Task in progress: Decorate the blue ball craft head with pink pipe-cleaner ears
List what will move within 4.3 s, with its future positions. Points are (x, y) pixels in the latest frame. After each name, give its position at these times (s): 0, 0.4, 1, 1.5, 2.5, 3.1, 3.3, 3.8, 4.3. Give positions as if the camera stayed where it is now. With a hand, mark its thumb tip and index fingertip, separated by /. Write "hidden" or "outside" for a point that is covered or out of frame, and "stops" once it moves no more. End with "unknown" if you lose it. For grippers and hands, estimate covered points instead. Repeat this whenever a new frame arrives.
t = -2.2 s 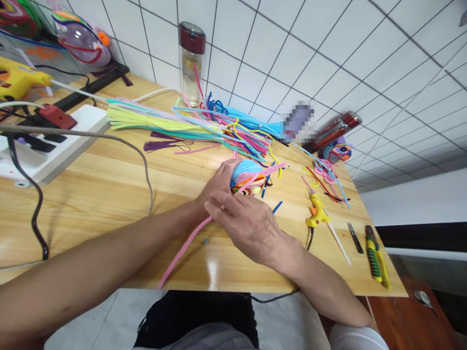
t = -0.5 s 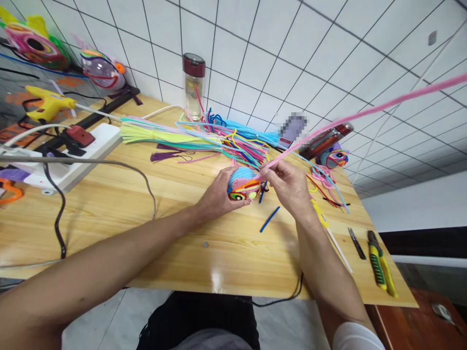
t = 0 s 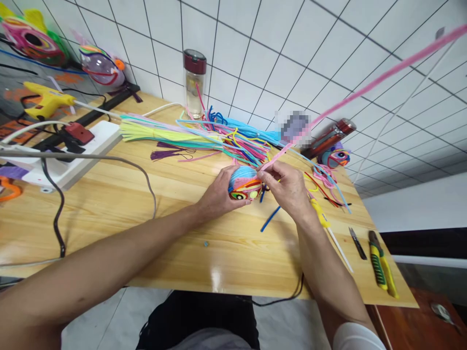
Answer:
long pink pipe cleaner: (347, 100) (342, 93) (338, 92) (324, 94) (313, 105) (318, 112) (322, 127) (287, 148) (283, 148)

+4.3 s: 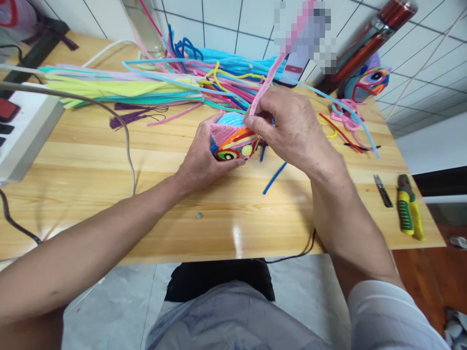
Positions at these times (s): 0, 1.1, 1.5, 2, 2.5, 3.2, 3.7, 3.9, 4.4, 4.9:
long pink pipe cleaner: (283, 55) (281, 53) (297, 28) (283, 75) (287, 78) (358, 28) outside outside outside outside
right hand: (238, 121)/(255, 127) (238, 119)/(249, 125) (237, 117)/(245, 122) (243, 119)/(248, 120) (243, 118)/(248, 117) (250, 99)/(259, 100) (253, 84)/(260, 98) (256, 82)/(263, 101) (250, 86)/(259, 104) (253, 84)/(260, 95)

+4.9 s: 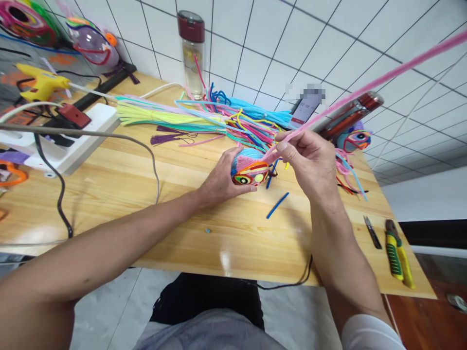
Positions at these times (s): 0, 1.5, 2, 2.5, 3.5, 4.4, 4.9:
long pink pipe cleaner: (354, 96) (391, 37) (401, 33) (426, 43) (400, 66) (429, 57) (346, 132)

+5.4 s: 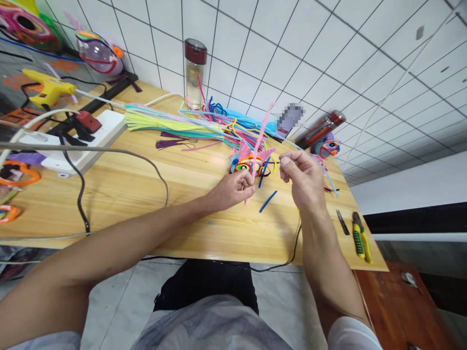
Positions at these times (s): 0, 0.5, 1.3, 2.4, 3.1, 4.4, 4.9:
blue ball craft head with colorful face: (250, 163) (250, 163) (249, 168) (251, 172) stops
long pink pipe cleaner: (258, 148) (254, 153) (334, 116) (329, 138) (329, 149) (324, 139) (324, 145)
left hand: (257, 191)/(250, 189) (247, 175)/(235, 182) (254, 179)/(245, 157) (253, 187)/(250, 161) stops
right hand: (279, 155)/(281, 161) (243, 197)/(247, 201) (272, 156)/(271, 157) (266, 163)/(264, 164) (263, 166)/(261, 168) stops

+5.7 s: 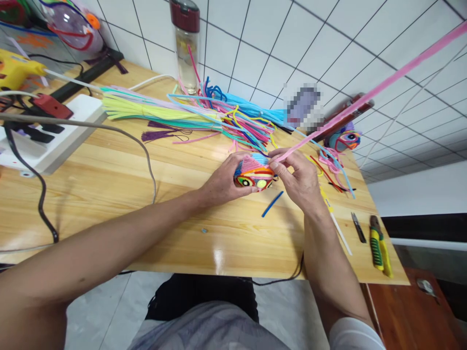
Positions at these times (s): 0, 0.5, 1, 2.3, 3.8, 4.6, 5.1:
long pink pipe cleaner: (358, 104) (342, 101) (333, 105) (309, 101) (334, 102) (322, 103) (316, 101)

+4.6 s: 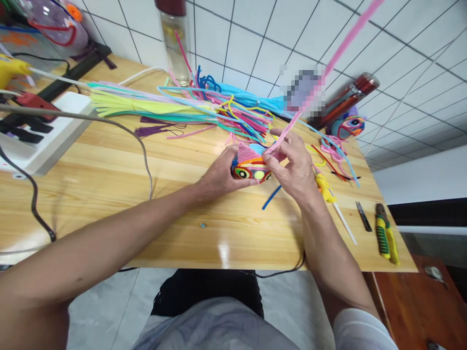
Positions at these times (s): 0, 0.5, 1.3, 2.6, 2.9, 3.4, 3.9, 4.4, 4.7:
long pink pipe cleaner: (321, 82) (314, 80) (292, 78) (304, 76) (300, 78) (320, 79) (335, 82) (360, 123) (356, 90)

